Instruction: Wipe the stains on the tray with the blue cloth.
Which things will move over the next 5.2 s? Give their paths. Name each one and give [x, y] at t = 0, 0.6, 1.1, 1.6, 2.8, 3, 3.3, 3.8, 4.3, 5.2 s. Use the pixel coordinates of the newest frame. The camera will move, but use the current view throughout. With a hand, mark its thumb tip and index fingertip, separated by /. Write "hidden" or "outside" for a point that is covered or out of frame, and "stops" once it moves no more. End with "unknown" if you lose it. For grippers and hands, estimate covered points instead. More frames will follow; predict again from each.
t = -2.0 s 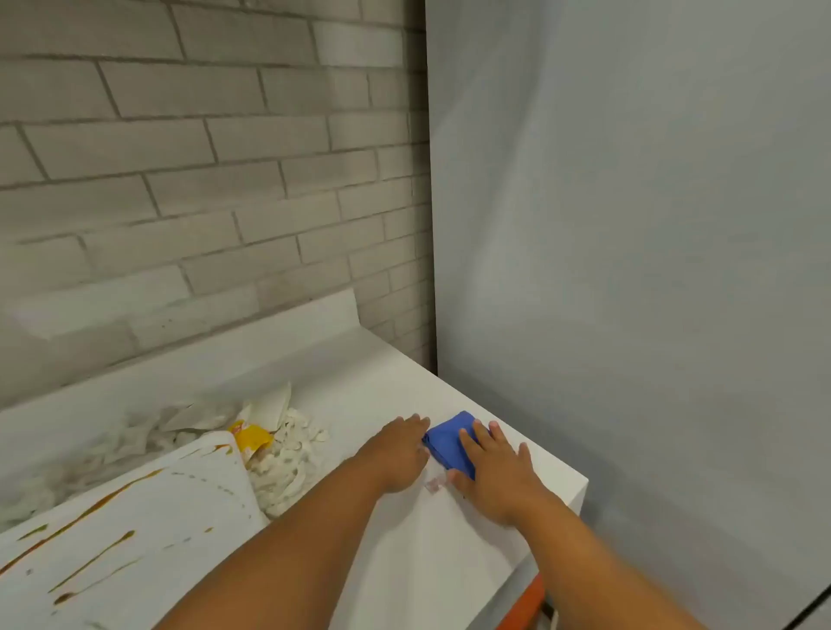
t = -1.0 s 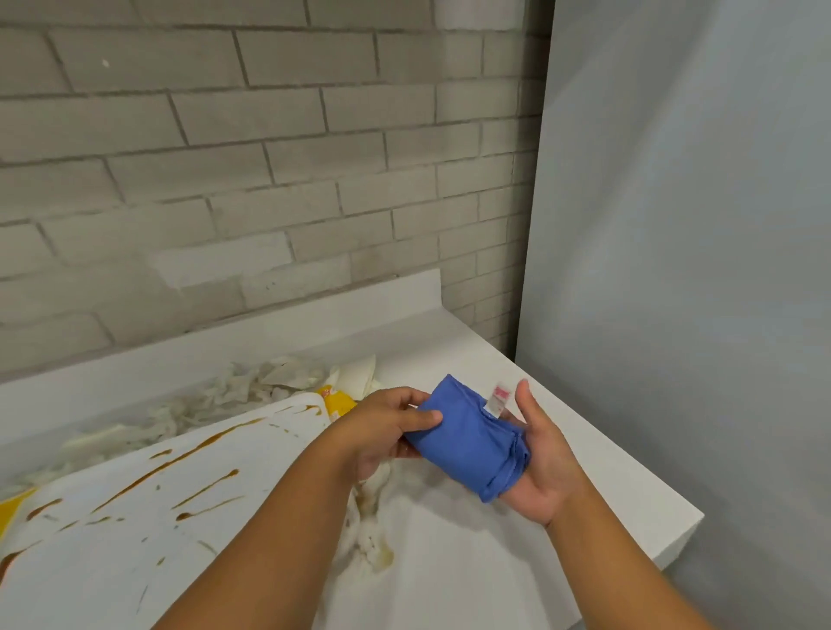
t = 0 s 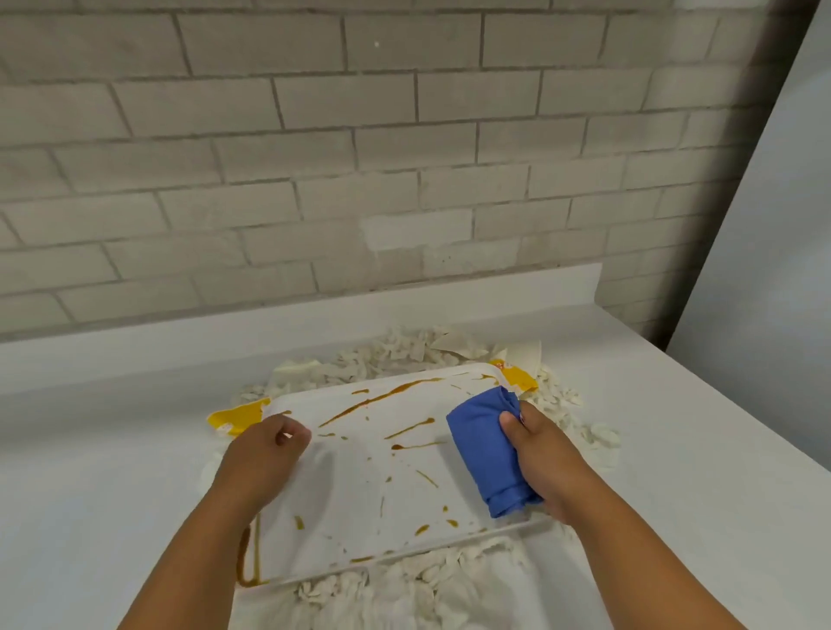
blue cloth: [491, 449] [352, 438] [289, 425] [309, 411] [270, 422] [267, 432] [277, 459] [271, 484] [281, 494] [265, 516]
white rectangular tray: [387, 470] [387, 470] [403, 463] stops
left hand: [305, 428]/[308, 439] [237, 479]/[246, 491] [241, 463]/[251, 462] [242, 465]/[250, 459] [243, 477]/[260, 475] [242, 478]/[262, 476] [246, 477]/[260, 474] [247, 478]/[257, 479] [245, 481]/[254, 469] [245, 479]/[253, 467]
right hand: [506, 405]/[492, 395] [349, 407]/[344, 402] [306, 423]/[297, 414] [321, 411]/[312, 410] [264, 433]/[277, 418] [272, 431]/[268, 433] [290, 450]/[267, 453] [279, 483]/[256, 479] [303, 484]/[267, 483] [287, 511]/[246, 509]

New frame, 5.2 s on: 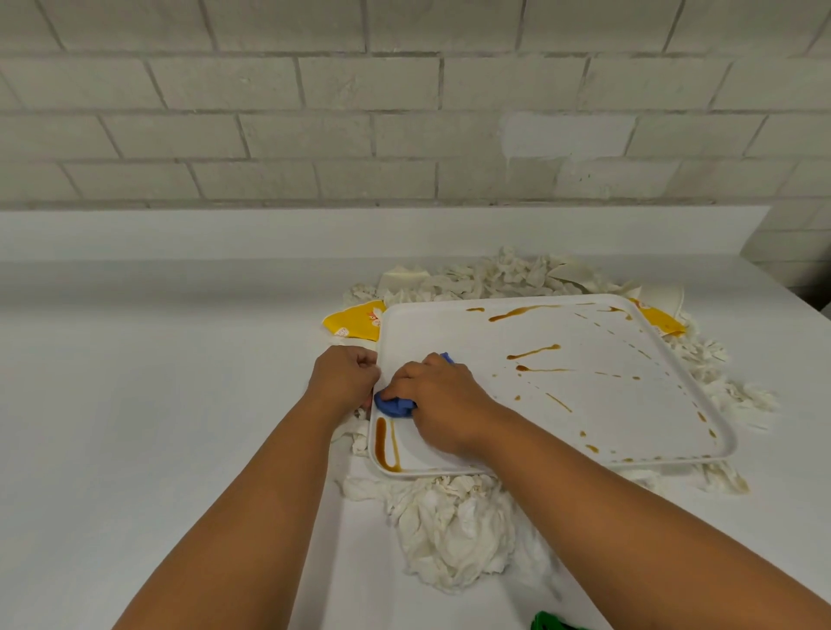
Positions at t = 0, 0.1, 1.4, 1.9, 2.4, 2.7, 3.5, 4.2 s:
blue cloth: [396, 404] [394, 418] [402, 416] [424, 450] [416, 438] [453, 370] [497, 441] [486, 438]
right hand: [418, 403]/[377, 394] [416, 415]/[375, 412] [407, 439]/[385, 402] [453, 451]/[403, 453] [441, 442]/[398, 436] [464, 382]/[434, 352] [529, 456]/[478, 447] [514, 452]/[468, 444]

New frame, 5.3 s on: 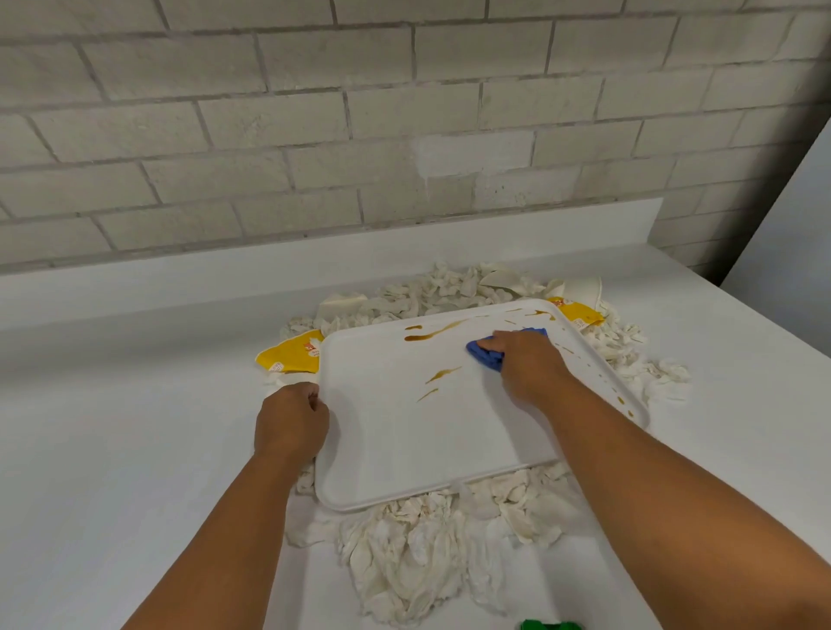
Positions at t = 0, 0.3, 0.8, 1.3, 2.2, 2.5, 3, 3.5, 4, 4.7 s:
blue cloth: [490, 352] [402, 385] [493, 369] [367, 398] [358, 339] [397, 332] [466, 324] [383, 371] [471, 327] [449, 344]
right hand: [507, 365]/[491, 350] [421, 402]/[384, 385] [507, 383]/[476, 355] [395, 411]/[357, 421] [376, 351]/[365, 336] [423, 340]/[405, 333] [488, 334]/[477, 321] [409, 381]/[379, 374] [499, 331]/[471, 323] [472, 356]/[449, 351]

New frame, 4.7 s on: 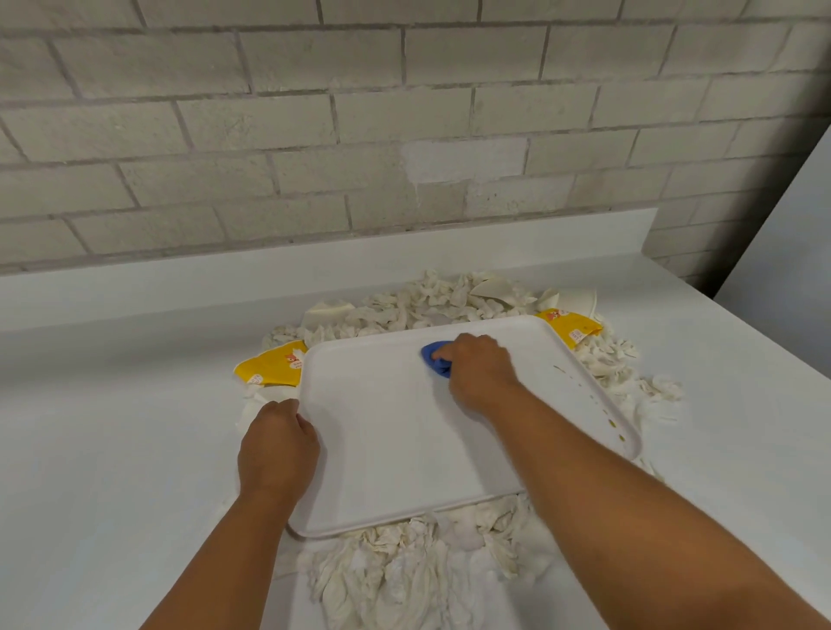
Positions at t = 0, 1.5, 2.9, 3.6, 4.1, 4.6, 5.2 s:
blue cloth: [436, 357] [445, 408] [545, 403] [560, 467] [433, 501] [585, 417] [554, 362]
right hand: [460, 370]/[436, 365] [477, 425]/[444, 411] [580, 425]/[566, 431] [577, 461]/[556, 461] [465, 498]/[426, 487] [600, 413]/[588, 417] [558, 386]/[561, 379]

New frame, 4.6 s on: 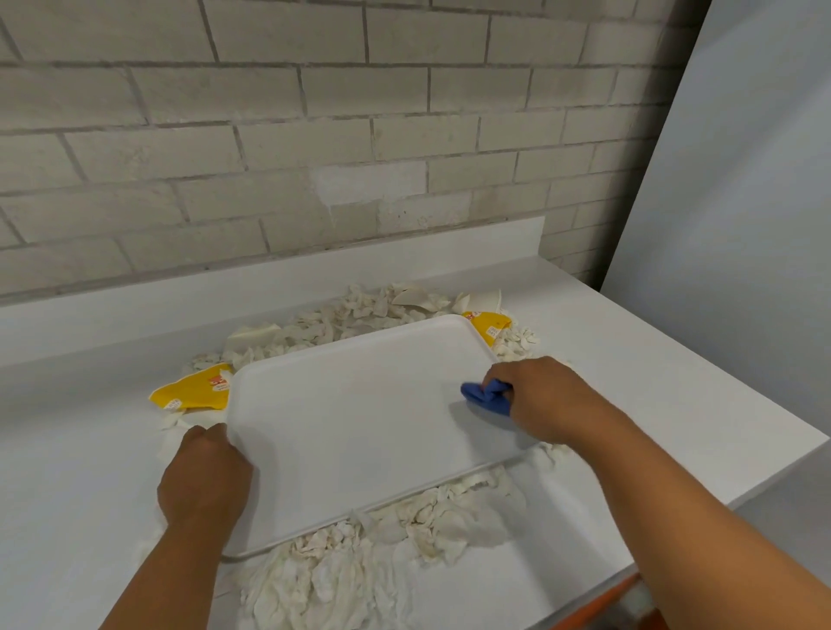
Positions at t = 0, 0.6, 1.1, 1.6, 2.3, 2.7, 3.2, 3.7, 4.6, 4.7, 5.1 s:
blue cloth: [487, 395] [465, 355] [420, 324] [299, 361] [306, 454] [388, 395] [266, 524] [460, 425] [447, 344] [425, 330] [396, 297]
white rectangular tray: [377, 426] [373, 422] [374, 418] [382, 414] [379, 411] [377, 415] [374, 412] [370, 419] [370, 399] [373, 389] [379, 378]
left hand: [225, 445]/[234, 449] [222, 448]/[231, 453] [221, 453]/[226, 457] [219, 449]/[227, 452] [224, 442]/[230, 449] [216, 443]/[228, 452] [215, 438]/[224, 446] [216, 442]/[226, 448] [224, 400]/[238, 396] [226, 393]/[241, 389] [229, 387]/[246, 378]
right hand: [497, 389]/[490, 394] [469, 375]/[473, 369] [429, 335]/[438, 324] [311, 373]/[308, 357] [327, 450]/[292, 456] [403, 399]/[378, 390] [290, 505]/[250, 523] [481, 423]/[448, 431] [457, 355]/[450, 326] [427, 342]/[425, 314] [407, 311]/[401, 291]

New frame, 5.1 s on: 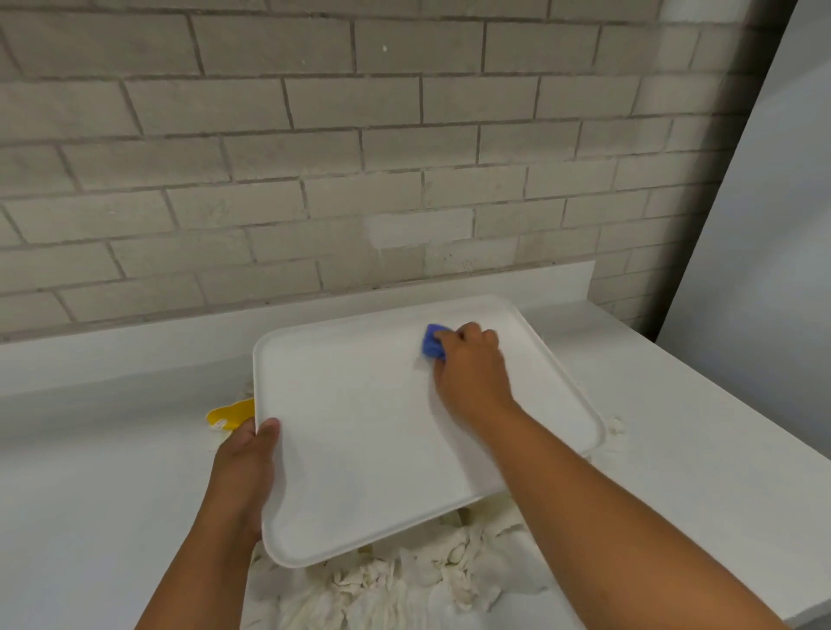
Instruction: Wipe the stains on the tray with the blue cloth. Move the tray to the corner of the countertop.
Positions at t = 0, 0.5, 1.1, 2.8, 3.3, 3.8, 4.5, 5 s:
blue cloth: [436, 342] [329, 356] [365, 479] [592, 439] [828, 426] outside outside outside
white rectangular tray: [415, 422] [451, 436] [397, 390] [392, 413] [419, 402] [487, 396] [516, 384] [537, 376]
left hand: [277, 420]/[292, 413] [296, 400]/[319, 409] [251, 383]/[274, 392] [253, 402]/[266, 412] [286, 405]/[290, 416] [388, 371]/[379, 394] [418, 363]/[408, 390] [426, 355]/[424, 385]
right hand: [446, 356]/[442, 335] [352, 374]/[334, 355] [393, 493]/[368, 493] [565, 413]/[564, 400] [716, 429]/[722, 441] [765, 405]/[761, 428] [740, 385]/[737, 384] [675, 356]/[654, 353]

